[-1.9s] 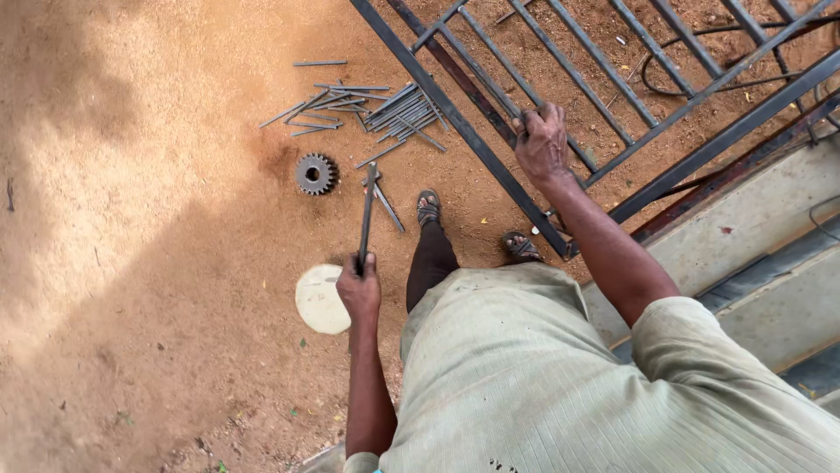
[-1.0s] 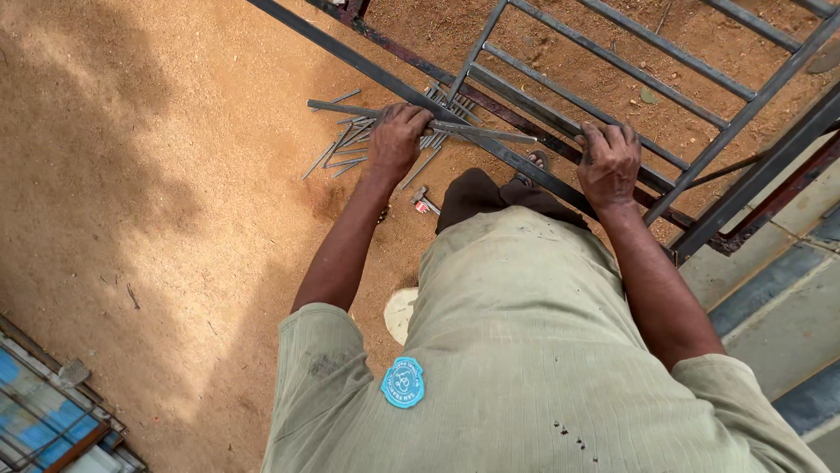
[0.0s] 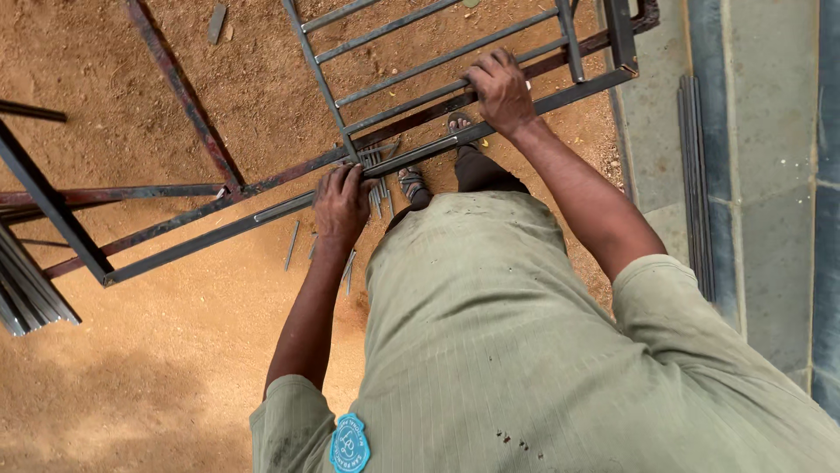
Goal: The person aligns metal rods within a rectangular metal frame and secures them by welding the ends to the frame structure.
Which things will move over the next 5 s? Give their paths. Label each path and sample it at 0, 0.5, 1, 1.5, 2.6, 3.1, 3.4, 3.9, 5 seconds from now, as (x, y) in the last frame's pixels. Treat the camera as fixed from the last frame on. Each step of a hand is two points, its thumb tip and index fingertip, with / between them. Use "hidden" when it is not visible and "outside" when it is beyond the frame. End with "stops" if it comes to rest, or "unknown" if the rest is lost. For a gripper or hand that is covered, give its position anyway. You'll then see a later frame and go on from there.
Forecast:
square metal rod: (360, 176) (361, 179) (361, 179) (361, 179) (361, 179) (361, 179) (361, 179) (361, 179) (433, 97)
left hand: (373, 180)/(358, 167) (375, 119)/(372, 116) (373, 126)/(373, 121) (374, 126)/(373, 123) (365, 130)/(367, 103) (355, 132)/(353, 102) (351, 129)/(353, 103) (357, 136)/(350, 99) (352, 137)/(344, 132)
right hand: (476, 73)/(469, 73) (480, 75)/(473, 76) (531, 51)/(526, 53) (532, 53)/(525, 59) (541, 51)/(533, 56) (555, 49)/(536, 47) (553, 52)/(535, 47) (550, 54)/(532, 41) (504, 52)/(503, 53)

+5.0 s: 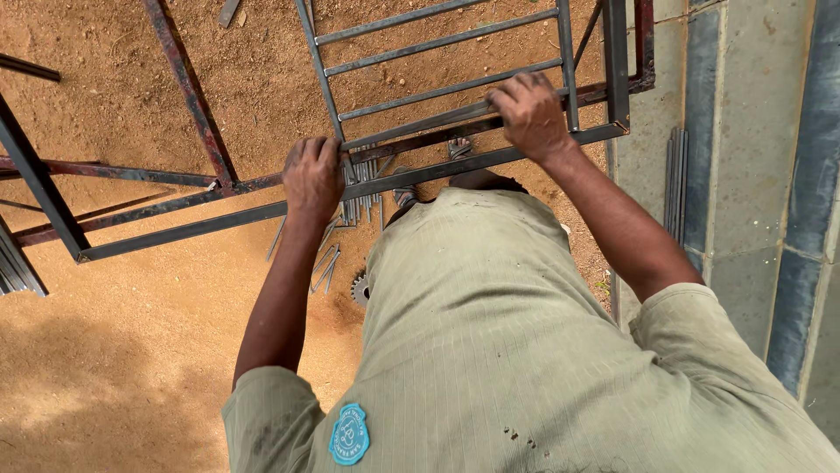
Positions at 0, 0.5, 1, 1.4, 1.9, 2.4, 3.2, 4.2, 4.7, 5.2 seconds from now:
square metal rod: (427, 126) (450, 91) (447, 95) (447, 92) (444, 95) (453, 92) (448, 94) (454, 93) (447, 95) (447, 94)
left hand: (343, 155)/(336, 149) (369, 115)/(370, 114) (364, 118)/(365, 98) (331, 115)/(344, 101) (342, 116)/(347, 102) (352, 125)/(358, 101) (345, 116)/(349, 103) (343, 114)/(351, 99) (340, 121)/(340, 92) (341, 116)/(341, 94)
right hand: (498, 95)/(497, 96) (530, 63)/(528, 66) (528, 68)/(530, 69) (539, 74)/(543, 68) (537, 74)/(541, 68) (567, 78)/(564, 48) (558, 69)/(557, 66) (562, 71)/(558, 65) (553, 68)/(543, 45) (553, 69)/(545, 47)

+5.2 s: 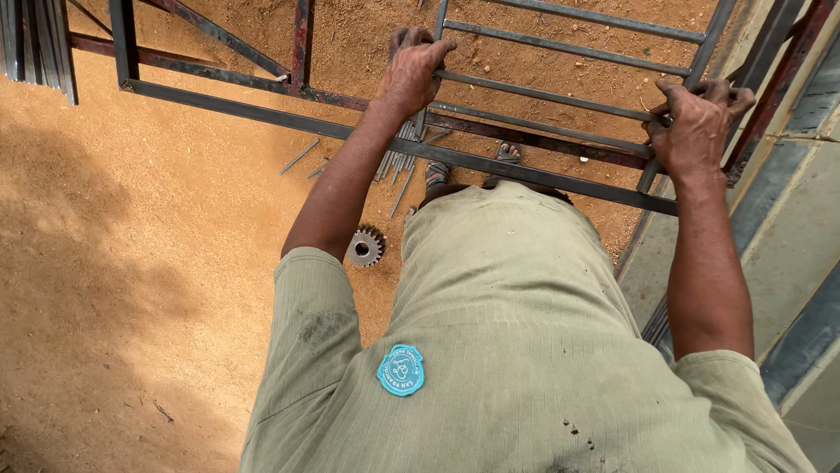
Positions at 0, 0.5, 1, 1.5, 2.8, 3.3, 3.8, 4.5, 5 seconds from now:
square metal rod: (547, 97) (546, 98) (545, 97) (554, 95) (541, 93) (522, 86) (528, 95) (529, 102) (547, 108)
pair of square metal rods: hidden hidden hidden hidden hidden hidden hidden (40, 1) outside
left hand: (440, 67)/(453, 47) (441, 67)/(456, 45) (443, 66)/(459, 47) (444, 59)/(460, 51) (292, 108)/(258, 88) unknown
right hand: (658, 123)/(663, 98) (663, 124)/(665, 99) (660, 125)/(662, 97) (665, 133)/(670, 109) (647, 91)/(659, 60) (467, 49)/(459, 22) (454, 70)/(451, 46) (433, 75)/(434, 52) (461, 90)/(469, 70)

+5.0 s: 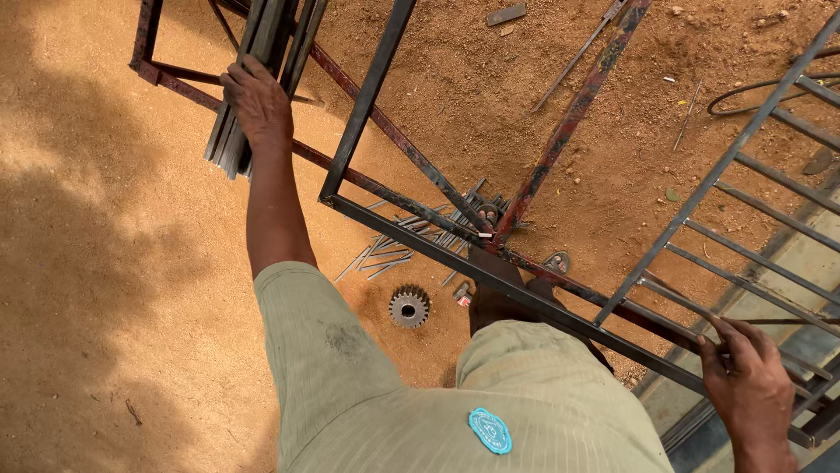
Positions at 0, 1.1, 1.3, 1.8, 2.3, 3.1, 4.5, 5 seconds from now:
square metal rod: hidden (764, 308) outside (790, 294) (757, 282) (737, 276) (745, 280) (751, 282)
pair of square metal rods: (266, 59) (683, 290) (645, 309) (581, 380) (580, 402) (581, 388) (586, 383) (576, 379)
left hand: (261, 85)/(242, 55) (682, 320)/(666, 315) (652, 332)/(628, 339) (593, 381)/(581, 395) (591, 399)/(585, 412) (594, 390)/(584, 400) (601, 386)/(588, 385) (589, 382)/(578, 395)
right hand: (703, 337)/(716, 324) (792, 313)/(750, 310) outside (785, 295)/(791, 285) (751, 281)/(754, 274) (744, 278)/(748, 268) (820, 324)/(831, 317) (814, 321)/(826, 311)

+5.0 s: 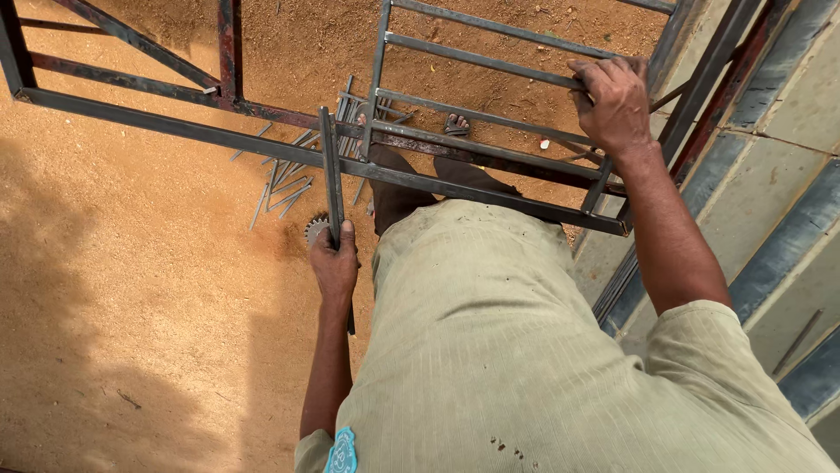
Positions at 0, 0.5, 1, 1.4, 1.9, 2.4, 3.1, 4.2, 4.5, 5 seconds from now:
pair of square metal rods: (337, 223) (337, 231) (332, 227) (335, 213) (340, 200) (365, 174) (515, 57) (527, 37) stops
left hand: (348, 222)/(350, 240) (347, 230)/(348, 248) (345, 225)/(347, 245) (349, 213)/(349, 230) (357, 204)/(354, 222) (381, 182)/(367, 199) (437, 53)/(443, 51) (459, 26)/(460, 27) (430, 14)/(438, 14) (412, 11)/(419, 15)
right hand: (567, 88)/(571, 70) (426, 50)/(417, 19) (437, 53)/(431, 27) (562, 84)/(565, 61) (588, 92)/(594, 70) (586, 96)/(597, 65) (573, 61)/(580, 55) (586, 46)/(590, 48) (607, 53)/(612, 49) (619, 58)/(622, 58)

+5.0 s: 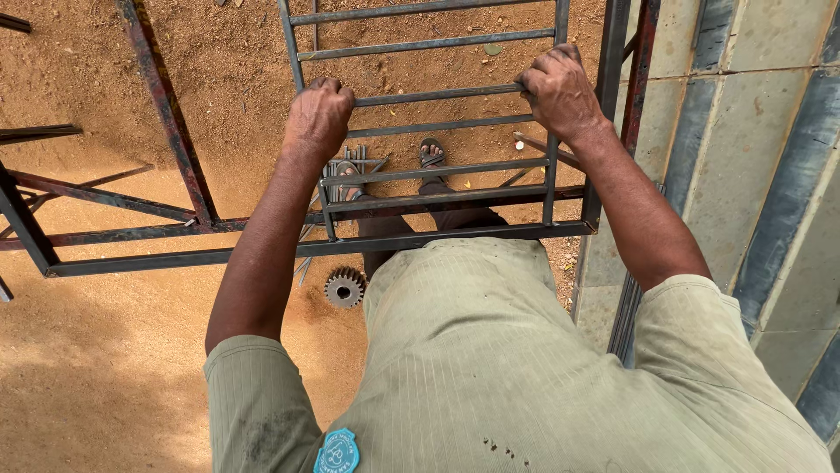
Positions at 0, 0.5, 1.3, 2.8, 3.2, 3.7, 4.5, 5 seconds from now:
pair of square metal rods: (433, 96) (434, 94) (430, 52) (434, 47) stops
left hand: (330, 105)/(337, 106) (327, 105)/(338, 103) (333, 68)/(329, 67) (312, 51)/(323, 52) (299, 61)/(321, 36) (306, 57)/(300, 25) (305, 155)/(303, 155) (313, 157)/(313, 159)
right hand: (522, 85)/(525, 84) (519, 87)/(524, 84) (513, 54)/(526, 51) (542, 34)/(541, 18) (546, 36)/(546, 10) (555, 47)/(550, 19) (553, 72)/(559, 35) (542, 81)/(548, 44)

